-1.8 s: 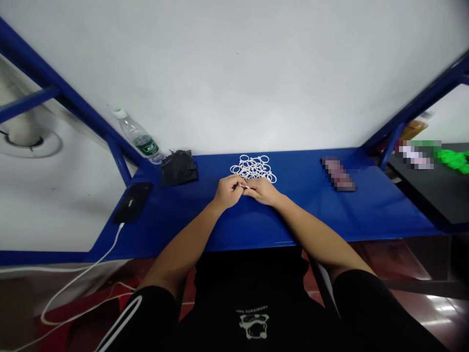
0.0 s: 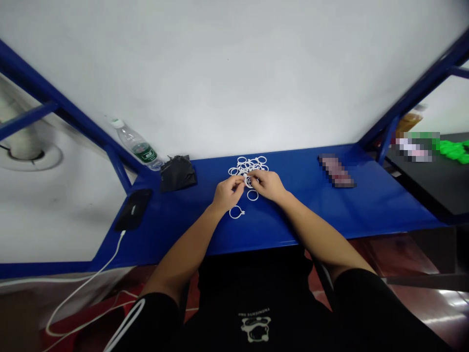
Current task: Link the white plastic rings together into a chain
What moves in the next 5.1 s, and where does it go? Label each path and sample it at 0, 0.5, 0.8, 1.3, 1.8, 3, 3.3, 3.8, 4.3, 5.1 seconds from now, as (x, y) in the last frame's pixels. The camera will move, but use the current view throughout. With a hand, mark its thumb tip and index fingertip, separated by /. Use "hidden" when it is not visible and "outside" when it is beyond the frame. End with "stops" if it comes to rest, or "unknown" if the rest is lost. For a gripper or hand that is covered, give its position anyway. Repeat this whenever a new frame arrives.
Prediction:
white plastic ring: (249, 181) (246, 187) (245, 189) (240, 193) (246, 207) (241, 211) stops
white plastic ring: (252, 195) (252, 195) (252, 195) (252, 195) (252, 195) (251, 186) (248, 181) (244, 192) (240, 188) (234, 182)
left hand: (243, 183)/(245, 179) (241, 183)/(245, 180) (238, 186)/(243, 183) (236, 186)/(244, 189) (249, 198)/(248, 201) (238, 185)/(247, 181) (242, 182)/(245, 178) (239, 184)/(244, 185) (260, 202)/(263, 192) (240, 178)/(239, 174)
right hand: (252, 178)/(247, 176) (248, 183)/(245, 182) (245, 187)/(244, 187) (247, 182)/(249, 183) (260, 187)/(254, 187) (259, 186)/(256, 184) (255, 180)/(254, 180) (258, 176)/(251, 175) (257, 174)/(250, 171) (253, 185)/(246, 190)

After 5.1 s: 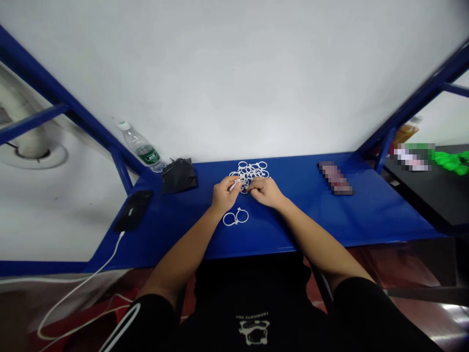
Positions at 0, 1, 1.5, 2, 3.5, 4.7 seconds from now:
white plastic ring: (234, 186) (243, 203) stops
white plastic ring: hidden (244, 188) (255, 211) (259, 214) stops
white plastic ring: hidden hidden hidden (242, 186) (245, 199) (245, 199)
left hand: (240, 182)/(239, 179) (234, 189)/(241, 191) (249, 196)/(253, 197) (240, 188)/(241, 183) (238, 178)/(240, 173) (231, 182)/(234, 180)
right hand: (253, 189)/(246, 194) (259, 179)/(256, 175) (259, 180)/(257, 180) (254, 179)/(255, 181) (260, 181)/(257, 176) (263, 180)/(255, 174)

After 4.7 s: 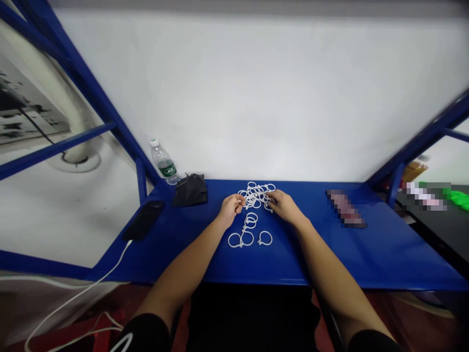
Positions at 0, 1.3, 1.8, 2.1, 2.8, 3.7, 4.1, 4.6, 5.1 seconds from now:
white plastic ring: hidden hidden hidden hidden (257, 203) (255, 207) (256, 208) (261, 216) (268, 227)
left hand: (239, 202)/(242, 199) (253, 210)/(251, 206) (252, 204)/(251, 203) (250, 204)/(248, 202) (251, 207)/(255, 203) (250, 210)/(255, 209) (245, 211)/(251, 212) (242, 208)/(250, 210) (254, 216)/(257, 215)
right hand: (271, 202)/(263, 195) (263, 197)/(260, 196) (269, 195)/(268, 190) (269, 208)/(263, 202) (261, 208)/(258, 206) (260, 209)/(253, 209) (261, 209)/(258, 216) (259, 219)/(253, 216) (263, 208)/(260, 208)

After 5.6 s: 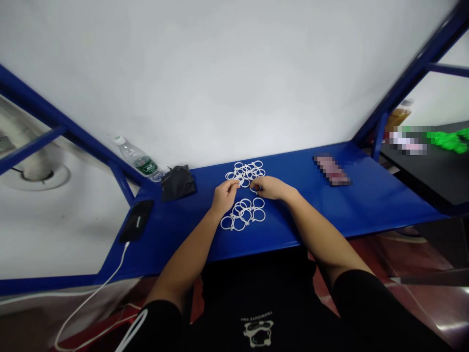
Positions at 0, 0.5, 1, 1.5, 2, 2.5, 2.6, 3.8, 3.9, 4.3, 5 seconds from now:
white plastic ring: hidden (241, 181) (242, 185) (241, 183) (240, 192) (243, 189) (244, 193) hidden hidden hidden hidden
left hand: (235, 184)/(239, 182) (237, 188)/(239, 182) (238, 183)/(239, 183) (237, 186)/(239, 185) (232, 189)/(238, 194) (235, 189)/(241, 185) (238, 191)/(244, 189) (241, 190)/(243, 184) (241, 190)/(242, 183) (239, 183)/(239, 180) (240, 189)/(243, 188)
right hand: (261, 193)/(250, 190) (256, 186)/(250, 187) (253, 187)/(248, 186) (253, 187)/(248, 188) (253, 187)/(247, 189) (245, 193)/(241, 189) (247, 185)/(244, 183) (250, 190)/(246, 187) (252, 189)/(246, 188) (250, 188)/(242, 187) (250, 185)/(244, 185)

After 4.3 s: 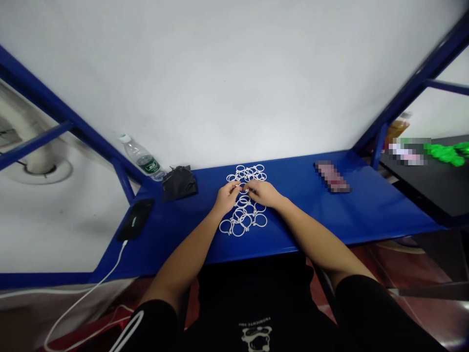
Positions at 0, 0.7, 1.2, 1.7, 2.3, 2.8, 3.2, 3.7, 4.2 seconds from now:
left hand: (240, 186)/(240, 183) (241, 192)/(243, 191) (241, 191)/(241, 189) (238, 186)/(237, 179) (239, 187)/(242, 184) (239, 190)/(243, 187) (237, 193)/(244, 193) (244, 196)/(248, 198) (238, 185)/(237, 179)
right hand: (250, 192)/(243, 190) (251, 189)/(245, 188) (250, 191)/(244, 190) (249, 192)/(242, 190) (251, 193)/(247, 197) (256, 188)/(246, 183) (259, 187)/(254, 179) (259, 186)/(254, 180) (250, 190)/(243, 191)

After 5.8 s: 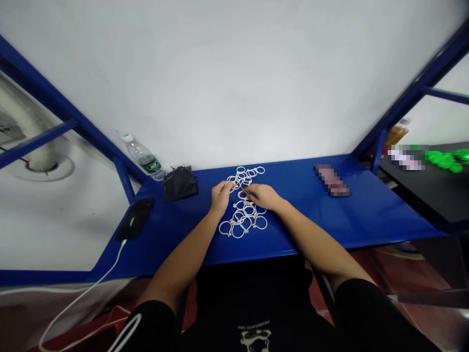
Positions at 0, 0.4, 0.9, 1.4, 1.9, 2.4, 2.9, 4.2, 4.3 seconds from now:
white plastic ring: (231, 184) (231, 183) (231, 181) (231, 183) (227, 181) (227, 182) (232, 185) (241, 192) (242, 193)

